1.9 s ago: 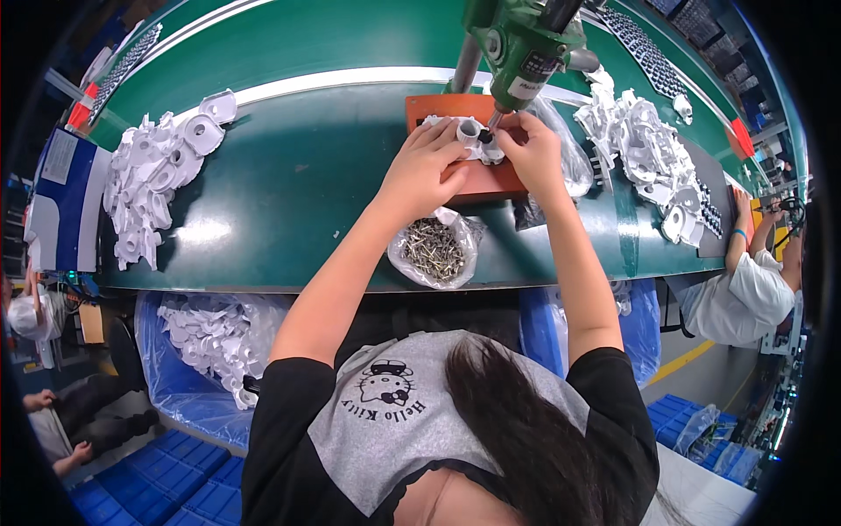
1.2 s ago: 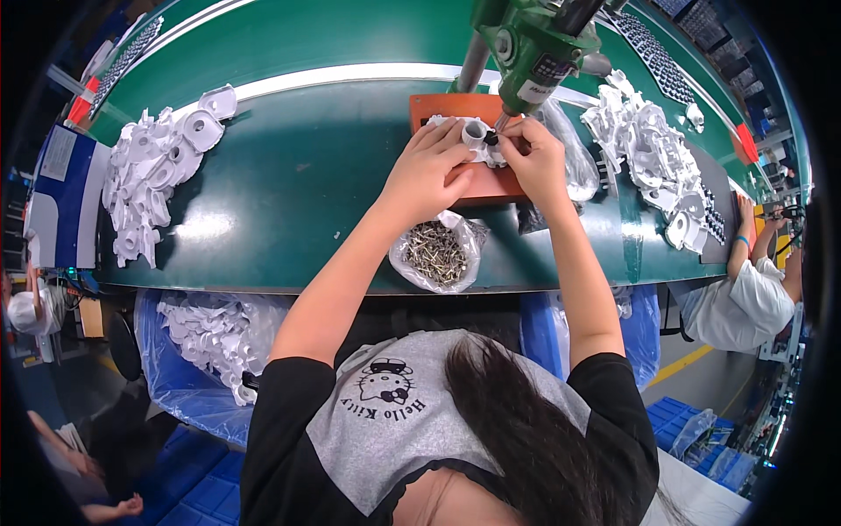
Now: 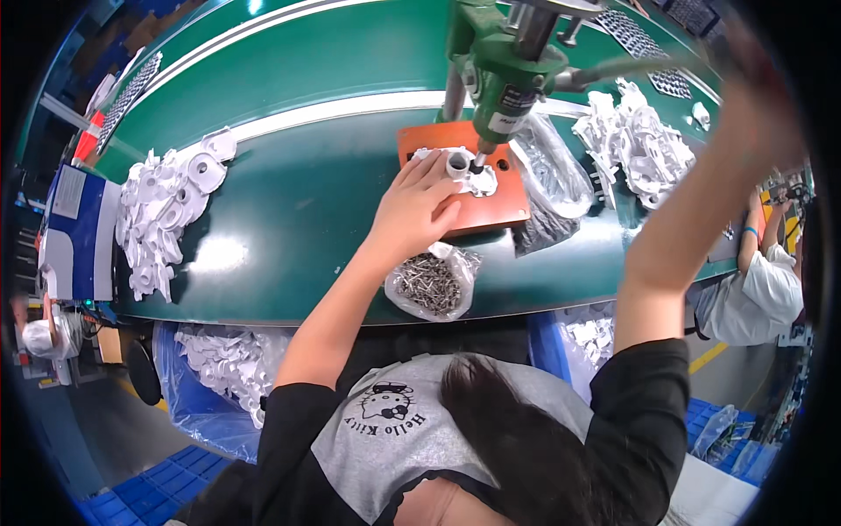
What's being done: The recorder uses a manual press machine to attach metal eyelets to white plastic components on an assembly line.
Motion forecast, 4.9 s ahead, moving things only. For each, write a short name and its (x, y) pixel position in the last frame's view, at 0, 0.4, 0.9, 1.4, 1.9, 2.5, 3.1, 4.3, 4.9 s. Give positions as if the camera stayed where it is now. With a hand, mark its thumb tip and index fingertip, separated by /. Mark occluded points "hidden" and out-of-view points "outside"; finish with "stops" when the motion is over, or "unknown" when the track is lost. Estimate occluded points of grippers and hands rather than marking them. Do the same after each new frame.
metal press lever with red knob: (637, 67) (644, 158) (557, 36) stops
white plastic assembly: (460, 172) (465, 173) (415, 149) (406, 42) (406, 42) (406, 42) (406, 42) (406, 42) hidden
flat white plastic cover: hidden hidden hidden hidden (210, 215) (386, 247) (379, 247) (383, 286) (403, 252)
white plastic housing with socket: hidden hidden hidden (590, 169) (615, 189) (456, 222) (412, 259) (393, 287) (414, 257)
left hand: (453, 204)/(456, 185) (445, 203)/(439, 157) (387, 136)/(385, 127) (228, 166)/(203, 154) (225, 218)/(208, 201) (333, 214)/(361, 207) (330, 208)/(366, 197) (366, 192)/(402, 206) (394, 226)/(398, 232)
right hand: (705, 121)/(687, 119) (702, 272)/(680, 257) (617, 99)/(616, 86) (581, 184)/(598, 176) (613, 199)/(632, 177) (480, 212)/(463, 161) (410, 244)/(400, 208) (388, 307)/(361, 254) (401, 280)/(389, 214)

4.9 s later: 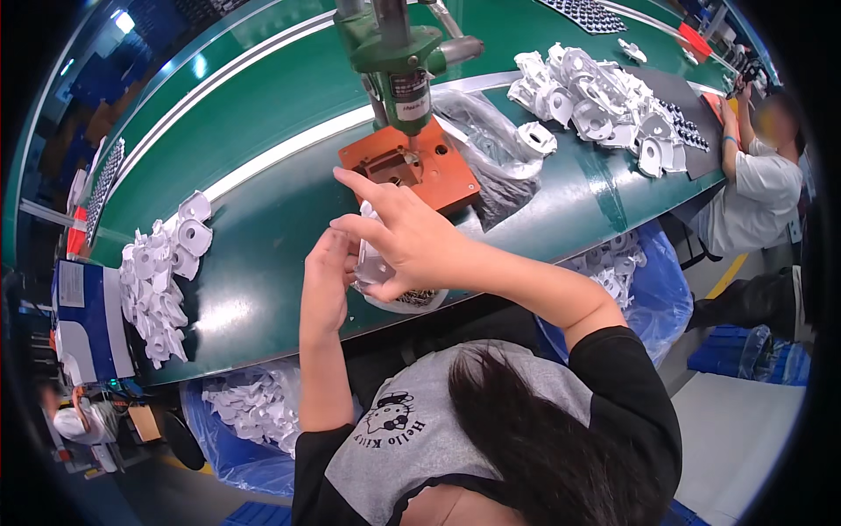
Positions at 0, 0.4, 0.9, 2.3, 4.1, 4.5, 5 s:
flat white plastic cover: (367, 256) (363, 192) hidden hidden hidden hidden hidden
white plastic housing with socket: (376, 258) (379, 190) (398, 155) (403, 167) stops
left hand: (354, 236)/(360, 240) (370, 220)/(361, 205) (407, 188)/(395, 160) (413, 201)/(401, 181) (421, 200)/(407, 176) (421, 202)/(408, 173) (425, 203)/(410, 181)
right hand: (373, 283)/(338, 225) (452, 140)/(455, 112) (459, 134)/(462, 132) (475, 118)/(475, 116) (433, 146)/(437, 144) stops

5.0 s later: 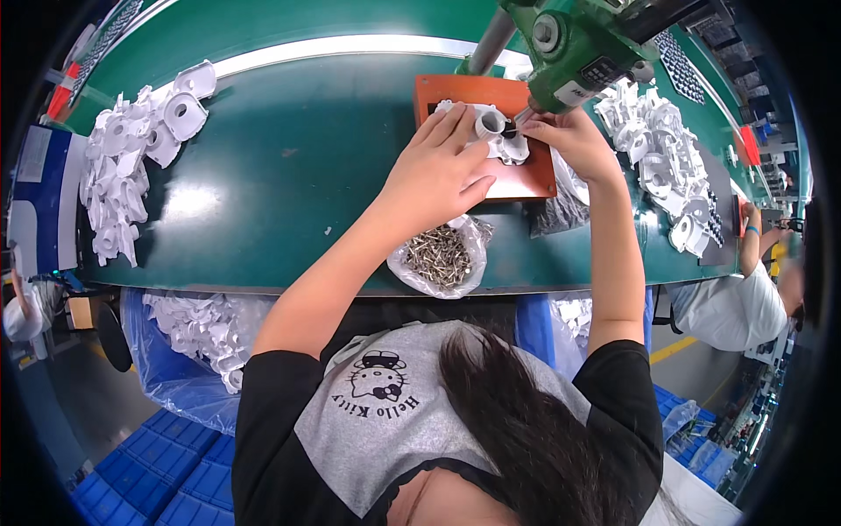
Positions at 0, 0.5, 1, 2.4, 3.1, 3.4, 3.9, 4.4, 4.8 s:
flat white plastic cover: hidden hidden hidden (423, 111) outside outside hidden hidden hidden
white plastic housing with socket: (491, 133) (491, 133) (491, 133) (429, 103) outside stops
flat white plastic cover: (184, 116) (184, 116) (184, 116) (184, 116) (181, 115) (245, 108) (470, 302) (476, 282) (485, 293)
white plastic housing with socket: (608, 166) (608, 166) (608, 166) (608, 166) (604, 171) (621, 197) (492, 290) (491, 271) (502, 284)
left hand: (490, 178)/(482, 147) (490, 179)/(493, 144) (495, 182)/(494, 145) (417, 80)/(408, 67) (191, 119)/(167, 138) (227, 113)/(222, 105) (433, 197)/(483, 222) (462, 224)/(460, 221) (461, 204)/(486, 234)
right hand: (524, 122)/(515, 117) (519, 124)/(514, 107) (544, 84)/(542, 74) (663, 82)/(652, 62) (589, 173)/(616, 169) (591, 208)/(624, 180) (500, 310)/(493, 256) (494, 296)/(493, 241) (502, 306)/(500, 245)

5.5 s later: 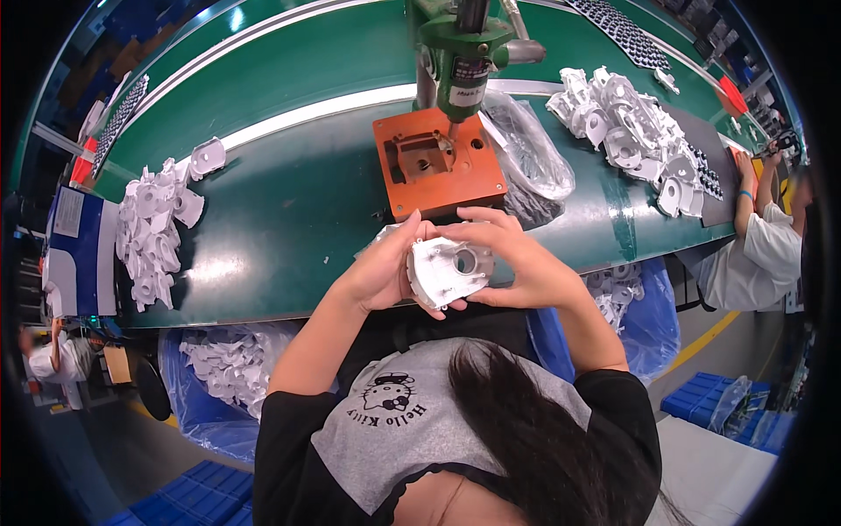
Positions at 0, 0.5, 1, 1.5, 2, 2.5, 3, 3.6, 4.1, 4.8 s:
flat white plastic cover: (431, 276) (421, 159) hidden hidden hidden hidden hidden hidden hidden hidden
white plastic housing with socket: (453, 268) (433, 160) (433, 151) (434, 144) (434, 151) stops
small black plastic piece: hidden hidden hidden hidden hidden (533, 156) (520, 157) (528, 159) (460, 142) hidden
left hand: (418, 216)/(456, 235) (413, 191)/(417, 170) (419, 176)/(423, 160) (417, 170)/(421, 154) (422, 174)/(426, 164) (422, 176)/(425, 160) (415, 184)/(420, 159) (415, 180)/(419, 159) (448, 216)/(432, 169) (451, 207)/(436, 156)
right hand: (475, 295)/(448, 234) (520, 173)/(521, 155) (531, 178)/(528, 174) (525, 193)/(523, 187) (533, 178)/(533, 171) (534, 163)/(535, 153) (523, 163)/(522, 156) (529, 164)/(528, 157) (473, 150)/(470, 141) (460, 168)/(457, 150)

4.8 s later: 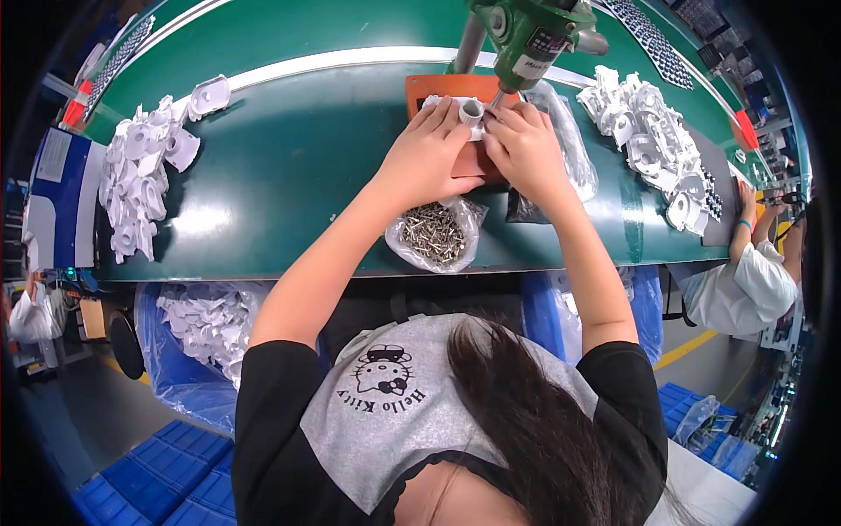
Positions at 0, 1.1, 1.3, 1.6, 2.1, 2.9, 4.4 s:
metal press lever with red knob: hidden hidden hidden hidden hidden (665, 121) outside
white plastic housing with socket: (469, 116) (469, 116) (469, 116) (469, 116) (469, 116) (485, 120) outside
flat white plastic cover: (209, 96) (209, 96) (209, 96) (209, 96) (209, 96) (209, 96) (255, 85)
left hand: (474, 179)/(467, 124) (480, 174)/(468, 127) (480, 174)/(471, 127) (479, 180)/(480, 132) (480, 181)/(481, 136) (471, 160)/(460, 118) (244, 87)/(246, 81)
right hand: (490, 141)/(490, 122) (511, 123)/(512, 122) (501, 114)/(504, 116) (490, 117)/(505, 108) outside (735, 218)/(715, 186) (659, 154)/(664, 133)

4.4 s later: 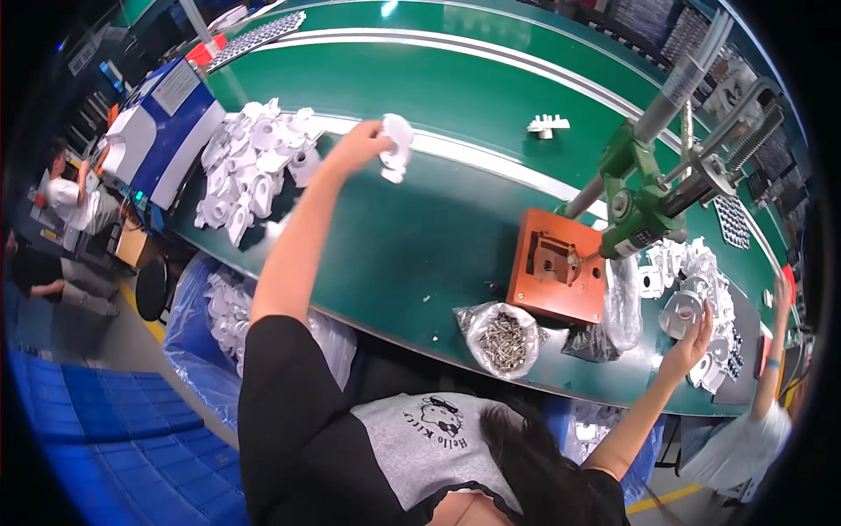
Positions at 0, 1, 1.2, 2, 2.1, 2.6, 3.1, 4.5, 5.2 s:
flat white plastic cover: (394, 146) (483, 346) (539, 323) hidden hidden hidden hidden hidden hidden
white plastic housing with socket: (682, 314) (492, 349) (545, 319) (578, 256) (578, 258) (573, 264) stops
left hand: (388, 145)/(390, 139) (510, 273)/(529, 307) (501, 285)/(520, 296) (568, 273)/(573, 262) (566, 272)/(572, 262) (556, 274)/(562, 266) (550, 296)/(555, 271) (559, 299)/(562, 270) (559, 277)/(565, 268)
right hand: (696, 319)/(706, 301) (513, 298)/(517, 296) (558, 282)/(543, 288) (613, 290)/(612, 282) (618, 293)/(616, 282) (606, 288)/(606, 280) (605, 264)/(603, 254) (581, 267)/(583, 260) (512, 336)/(515, 330)

